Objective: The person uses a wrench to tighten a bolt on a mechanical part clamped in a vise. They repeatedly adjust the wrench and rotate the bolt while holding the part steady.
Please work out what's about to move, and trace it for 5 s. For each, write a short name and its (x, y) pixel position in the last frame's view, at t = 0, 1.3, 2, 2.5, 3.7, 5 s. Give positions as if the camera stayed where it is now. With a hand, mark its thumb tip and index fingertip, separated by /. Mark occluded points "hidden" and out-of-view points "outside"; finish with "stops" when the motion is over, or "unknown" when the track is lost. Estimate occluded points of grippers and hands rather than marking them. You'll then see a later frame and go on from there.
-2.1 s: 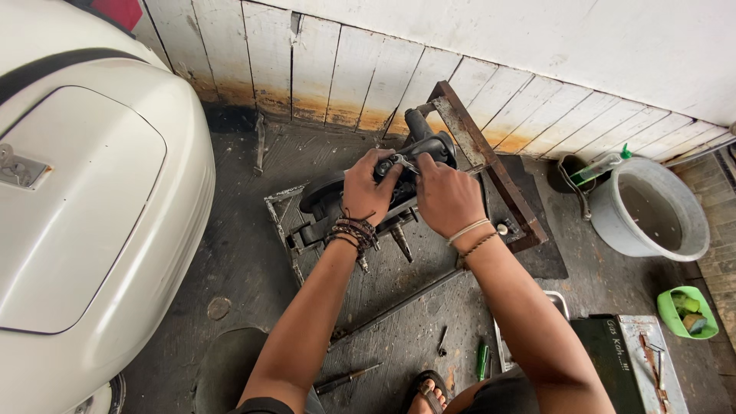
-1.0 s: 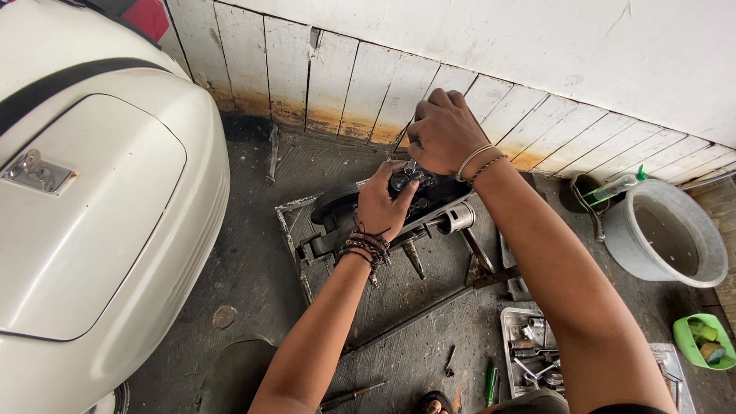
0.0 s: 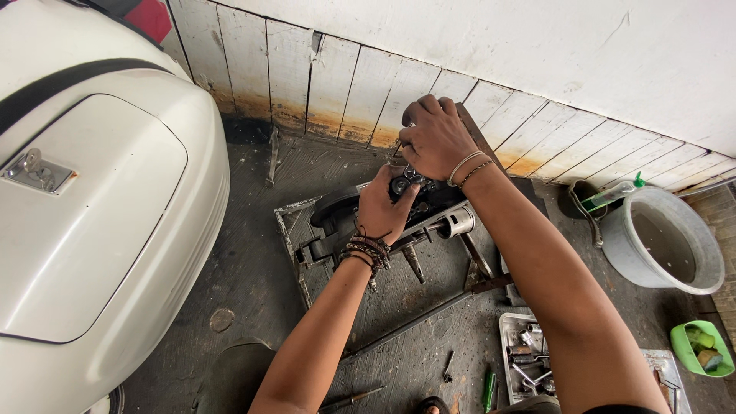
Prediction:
right hand: (408, 149)/(411, 148) (396, 147)/(417, 154) (404, 148)/(423, 155) (407, 148)/(425, 155) (417, 147)/(437, 163) (429, 180)/(439, 173)

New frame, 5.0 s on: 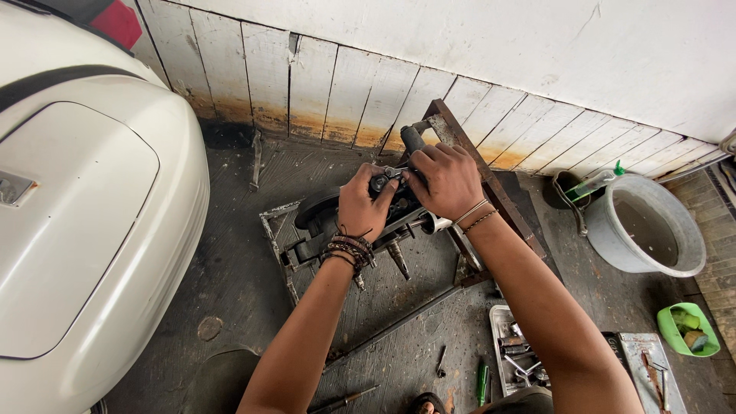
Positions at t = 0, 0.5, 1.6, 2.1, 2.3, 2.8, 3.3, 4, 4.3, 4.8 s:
left hand: (393, 179)/(384, 176) (393, 179)/(385, 176) (394, 179)/(385, 172) (392, 178)/(386, 173) (392, 178)/(386, 173) (392, 179)/(385, 174) (392, 175)/(389, 157) (390, 178)/(385, 171) stops
right hand: (408, 177)/(418, 169) (410, 177)/(418, 174) (408, 185)/(417, 186) (411, 189)/(416, 188) (411, 189)/(414, 186) (418, 189)/(424, 181) (416, 169)/(416, 165) (387, 154)/(397, 152) (378, 152)/(397, 150) (371, 156)/(386, 150)

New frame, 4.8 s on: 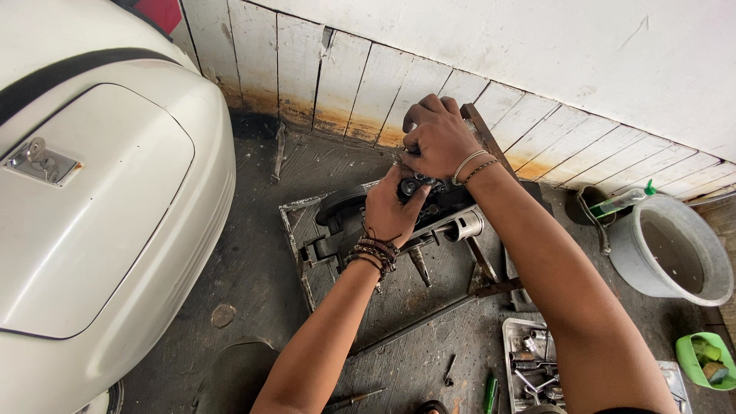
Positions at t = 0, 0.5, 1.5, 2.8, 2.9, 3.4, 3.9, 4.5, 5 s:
right hand: (402, 159)/(418, 153) (401, 160)/(416, 157) (388, 156)/(416, 157) (405, 146)/(429, 157) (406, 146)/(431, 160) (410, 150)/(430, 159) (413, 148)/(432, 160) (419, 148)/(439, 160) (424, 153)/(446, 159)

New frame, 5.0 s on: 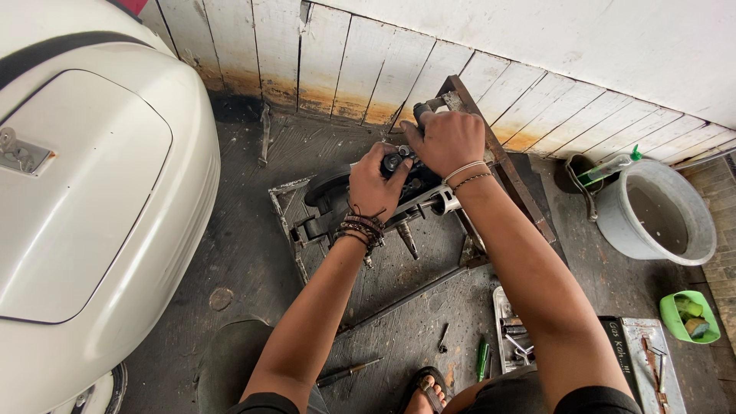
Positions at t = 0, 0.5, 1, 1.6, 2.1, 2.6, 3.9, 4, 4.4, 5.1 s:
right hand: (405, 127)/(428, 132) (410, 129)/(436, 132) (412, 139)/(431, 141) (417, 155)/(432, 156) (418, 162)/(430, 163) (421, 168)/(426, 161) (403, 129)/(411, 127) (403, 129)/(409, 128) (389, 130)/(400, 133) (387, 127)/(406, 129)

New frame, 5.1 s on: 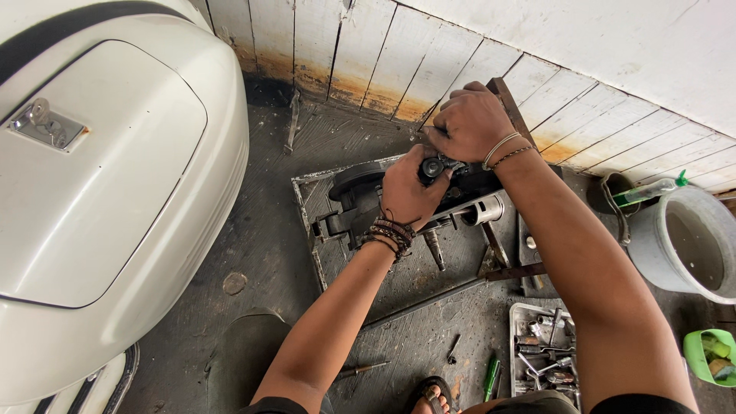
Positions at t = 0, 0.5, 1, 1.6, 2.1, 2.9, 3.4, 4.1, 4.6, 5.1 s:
right hand: (429, 130)/(448, 133) (435, 130)/(455, 142) (443, 134)/(463, 134) (454, 139)/(477, 146) (459, 153)/(480, 156) (459, 173)/(471, 171) (467, 162)/(484, 156) (446, 137)/(463, 136) (433, 133)/(457, 132) (429, 141)/(442, 127)

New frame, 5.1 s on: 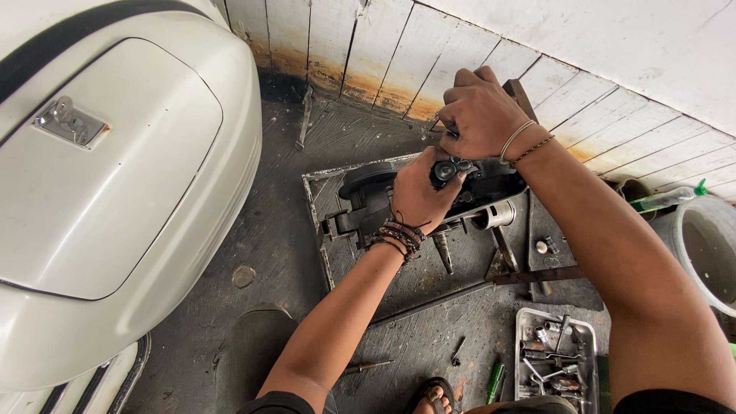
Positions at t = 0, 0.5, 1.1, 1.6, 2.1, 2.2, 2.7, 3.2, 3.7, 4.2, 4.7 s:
silver open-end wrench: (454, 159) (454, 159) (456, 159) (460, 158) (462, 162) (463, 159) (468, 162) (465, 165) (467, 168) (479, 154) (463, 149)
left hand: (460, 173)/(445, 170) (461, 173)/(447, 171) (460, 173)/(447, 167) (460, 171)/(450, 161) (457, 171)/(448, 164) (457, 170)/(447, 166) (455, 169)/(447, 162) (458, 170)/(447, 161) (457, 170)/(450, 162) (460, 169)/(454, 140) (457, 168)/(453, 151)
right hand: (441, 143)/(456, 129) (437, 137)/(453, 134) (449, 126)/(481, 139) (460, 135)/(491, 137) (471, 151)/(493, 144) (471, 158)/(495, 149) (477, 176)/(481, 166) (481, 180)/(478, 172) (479, 186)/(478, 175) (497, 156)/(495, 151) (465, 130)/(469, 131)

